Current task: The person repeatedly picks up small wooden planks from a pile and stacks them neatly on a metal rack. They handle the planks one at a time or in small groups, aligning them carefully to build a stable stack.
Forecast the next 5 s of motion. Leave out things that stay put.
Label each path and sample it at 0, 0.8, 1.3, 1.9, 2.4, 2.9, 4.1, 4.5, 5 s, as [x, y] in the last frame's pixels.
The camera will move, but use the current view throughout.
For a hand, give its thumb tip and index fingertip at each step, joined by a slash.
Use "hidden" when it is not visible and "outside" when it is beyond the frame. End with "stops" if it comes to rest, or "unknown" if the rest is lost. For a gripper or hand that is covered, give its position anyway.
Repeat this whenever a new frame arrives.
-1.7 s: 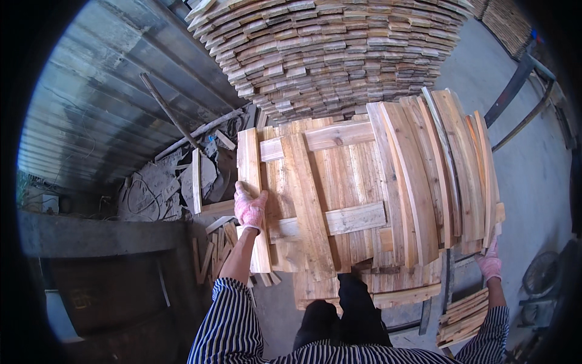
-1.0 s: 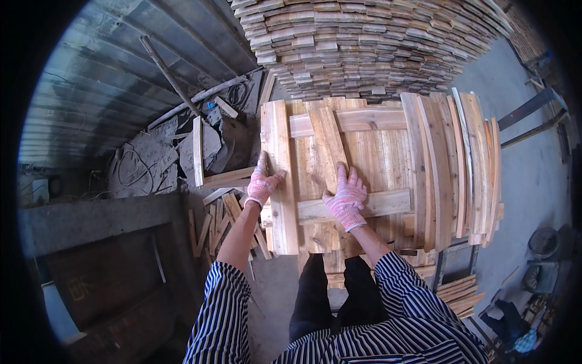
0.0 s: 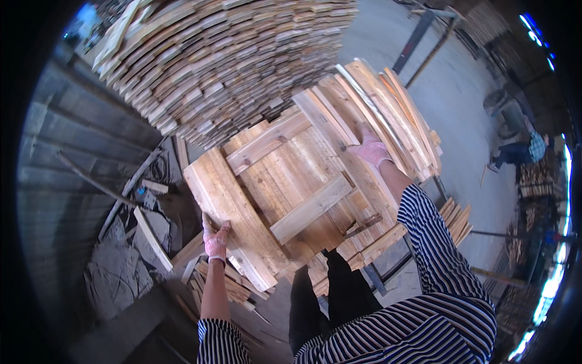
light tan narrow plank: [227, 227] [227, 227] [227, 227] [227, 227] [227, 227] [227, 227] [227, 227] [217, 236] [216, 233]
light brown wide plank: [359, 146] [261, 210] stops
orange-tan narrow plank: hidden [344, 142] [331, 150] [280, 198] stops
pale grey plank: [335, 150] [335, 150] [335, 150] [325, 148] [291, 187] stops
grey-streaked plank: hidden hidden hidden [360, 136] [360, 136] [358, 134] [311, 177] stops
left hand: [228, 223]/[206, 213] [223, 227]/[201, 216] [225, 226]/[204, 216] [220, 228]/[197, 220] [213, 233]/[193, 223] [217, 230]/[197, 220] [217, 226]/[198, 217] [211, 234]/[214, 231] [215, 238]/[216, 233]
right hand: [349, 148]/[359, 122] [332, 145]/[346, 124] [333, 150]/[331, 138] [311, 157]/[320, 133] [296, 177]/[305, 160] [357, 142]/[363, 133] [339, 163]/[339, 155] [334, 155]/[334, 143] [327, 163]/[332, 152]

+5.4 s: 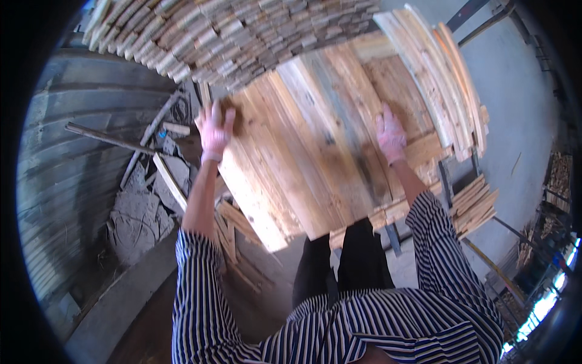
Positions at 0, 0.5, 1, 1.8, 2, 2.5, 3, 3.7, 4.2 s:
cream wooden plank: [418, 82] [418, 82] [418, 82] [404, 91] [382, 107] [392, 110] stops
honey-colored plank: hidden hidden [440, 78] [440, 78] [440, 78] [414, 90] [409, 101] stops
left hand: [233, 115]/[216, 103] [239, 109]/[226, 105] [339, 92]/[314, 72] [356, 93]/[334, 75] [352, 92]/[329, 75] [354, 93]/[332, 75] [355, 94]/[333, 75] [350, 93]/[329, 75] [351, 90]/[327, 73]
right hand: [378, 117]/[385, 105] [377, 115]/[382, 107] [379, 110]/[387, 98] [413, 98]/[413, 90] [390, 113]/[390, 99] [409, 107]/[418, 92] [437, 94]/[438, 80] [448, 82]/[460, 71] [462, 84]/[470, 72]

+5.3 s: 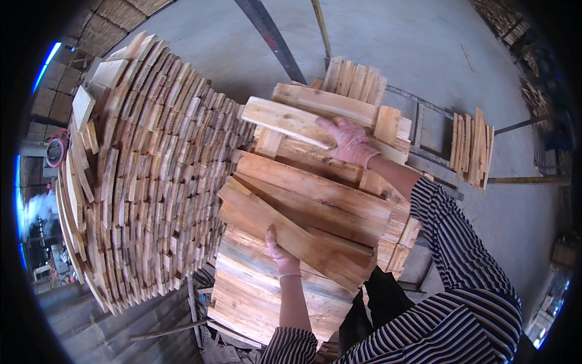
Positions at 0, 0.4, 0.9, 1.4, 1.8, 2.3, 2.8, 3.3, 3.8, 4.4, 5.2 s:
long brown wooden slat: hidden hidden hidden hidden [388, 247] [388, 247] [388, 247] [388, 247] [368, 261] [408, 255] [270, 312]
tan knotty plank: [291, 244] [289, 247] [303, 233] [322, 197] [330, 175] [332, 110] [338, 108] [335, 99] stops
pinkish-tan plank: [293, 232] [288, 235] [302, 221] [351, 112] [334, 128] stops
pale yellow plank: [318, 132] [323, 152] [343, 140] stops
pale speckled plank: [316, 138] [316, 170] [323, 167] stops
left hand: [270, 230]/[277, 220] [267, 231]/[275, 221] [275, 216]/[289, 200] [289, 191]/[294, 187] [291, 177]/[306, 165] [355, 208]/[321, 170] [354, 207]/[320, 169] [352, 204]/[323, 167] [347, 194]/[322, 155] [346, 193]/[316, 158] [254, 306]/[256, 288]
right hand: [328, 154]/[319, 125] [329, 166]/[320, 142] [290, 224]/[291, 203] [332, 132]/[326, 118] [310, 196]/[301, 165] [321, 106]/[316, 93] [320, 104]/[315, 90] [364, 120]/[366, 96] [372, 244]/[364, 249] [375, 291]/[379, 278] [324, 301]/[301, 275]

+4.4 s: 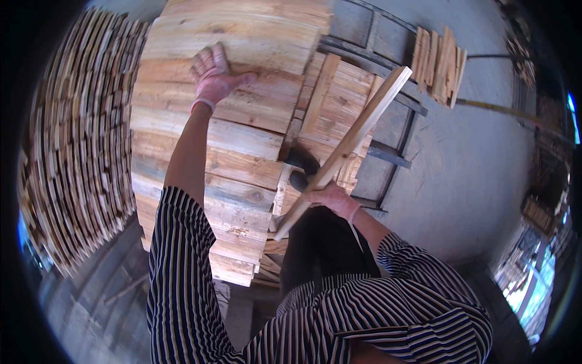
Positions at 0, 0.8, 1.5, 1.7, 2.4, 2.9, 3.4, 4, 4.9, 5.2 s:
long brown wooden slat: [344, 153] [167, 228] [152, 202] [156, 200] [138, 170] stops
whitish wooden plank: [192, 272] [192, 272] [192, 272] [192, 272] [192, 272] [192, 272] [190, 269] [213, 294] [198, 244] [187, 94]
left hand: [251, 77]/[213, 44] [153, 224]/[159, 203] [265, 265]/[266, 255] [276, 268]/[280, 257] [302, 281]/[308, 276] [276, 282]/[281, 284] [212, 266]/[210, 276] [232, 292]/[228, 281] [199, 276]/[176, 273] [159, 215]/[132, 216]
right hand: [300, 198]/[311, 183] [226, 209]/[193, 178] [165, 165]/[146, 178] [164, 159]/[146, 175] [208, 200]/[180, 190] [208, 198]/[177, 194] [196, 227]/[175, 210] [193, 215]/[175, 203] [219, 251]/[183, 231] [183, 106]/[169, 99]

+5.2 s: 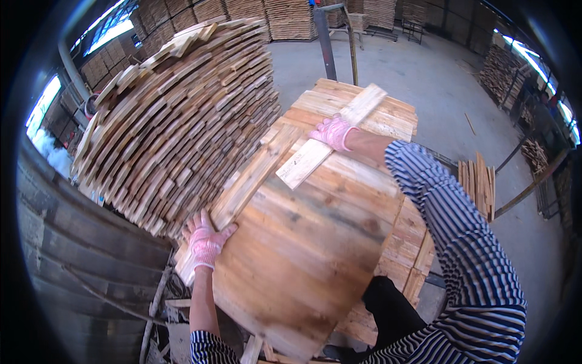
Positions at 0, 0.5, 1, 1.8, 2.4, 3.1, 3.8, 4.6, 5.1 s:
whitish wooden plank: [332, 136] [315, 117] [324, 105] stops
left hand: [236, 229]/[202, 211] [236, 232]/[208, 216] [172, 313]/[150, 306] outside outside unknown
right hand: [325, 144]/[313, 136] [315, 111]/[311, 106] [374, 128]/[368, 107] [332, 213]/[332, 186] [329, 209]/[333, 178] [415, 309]/[418, 286] outside [500, 274]/[498, 273] [492, 271]/[488, 273]

